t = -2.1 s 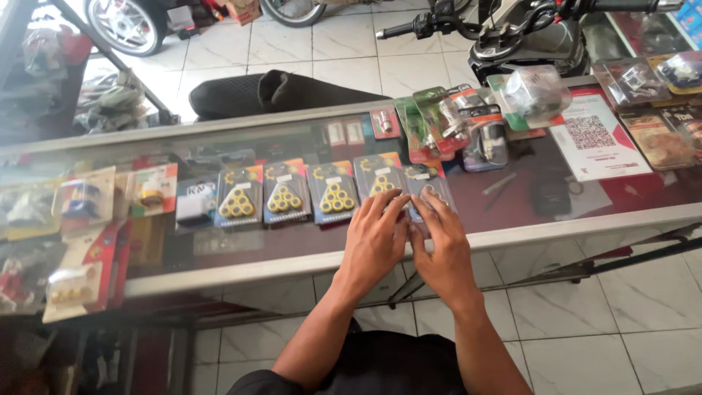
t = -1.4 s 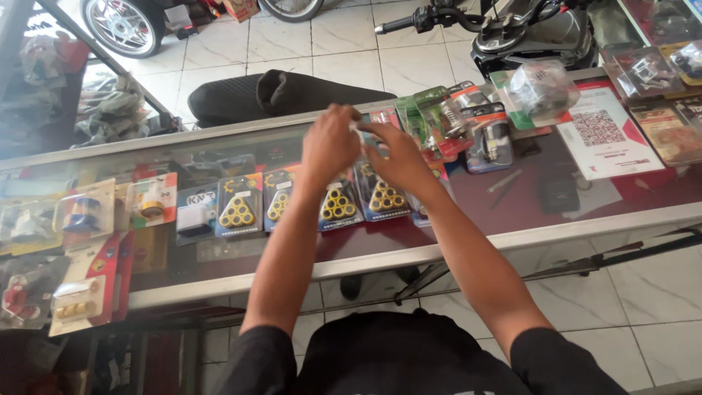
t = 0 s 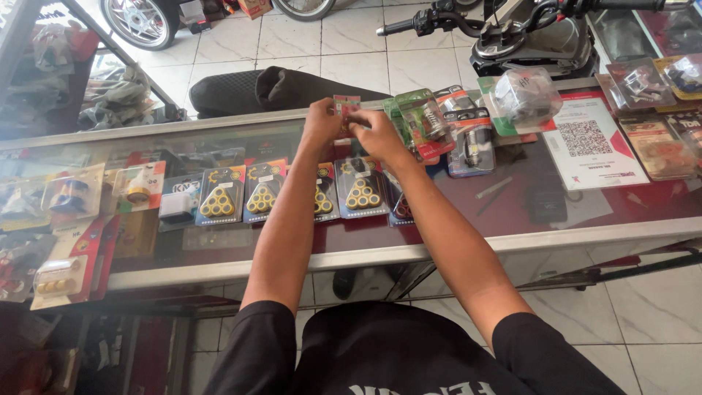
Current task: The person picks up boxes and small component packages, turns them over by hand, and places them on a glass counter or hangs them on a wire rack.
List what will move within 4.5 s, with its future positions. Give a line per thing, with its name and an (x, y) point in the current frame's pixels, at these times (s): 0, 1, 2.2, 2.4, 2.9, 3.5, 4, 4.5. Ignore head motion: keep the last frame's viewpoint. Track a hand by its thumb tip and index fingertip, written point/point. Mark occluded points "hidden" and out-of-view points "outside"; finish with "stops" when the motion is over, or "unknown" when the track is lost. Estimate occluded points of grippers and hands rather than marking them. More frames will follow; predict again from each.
small red bulb blister pack: (347, 112) (390, 168) (539, 318) (608, 386) outside outside outside outside
left hand: (342, 115)/(339, 107) (380, 174)/(382, 171) (501, 298)/(509, 300) (554, 348)/(561, 353) outside outside outside outside
right hand: (353, 126)/(347, 118) (380, 185)/(402, 134) (550, 314)/(557, 289) (612, 378)/(622, 353) outside outside outside outside

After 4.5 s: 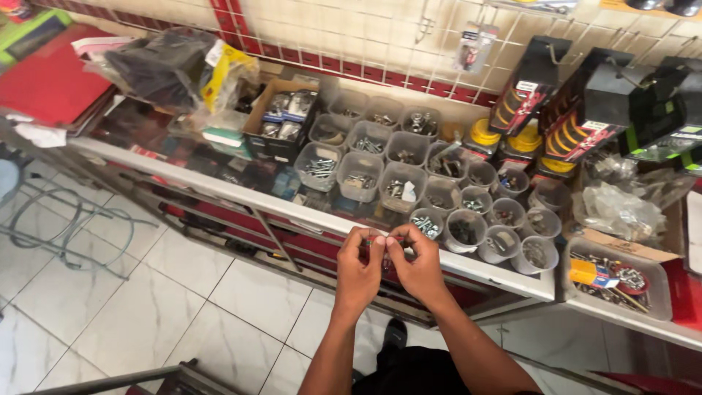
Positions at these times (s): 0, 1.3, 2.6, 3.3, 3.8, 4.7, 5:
small red bulb blister pack: (386, 252) (456, 147) (466, 6) (470, 25) (474, 10) (470, 12) (469, 16)
left hand: (381, 238)/(380, 237) (452, 129)/(455, 126) outside (467, 8)/(468, 2) outside (457, 16)/(455, 0) (457, 17)/(454, 2)
right hand: (389, 240)/(390, 239) (469, 139)/(465, 136) outside (485, 9)/(484, 9) (468, 29)/outside (462, 42)/(487, 13) (461, 45)/(487, 14)

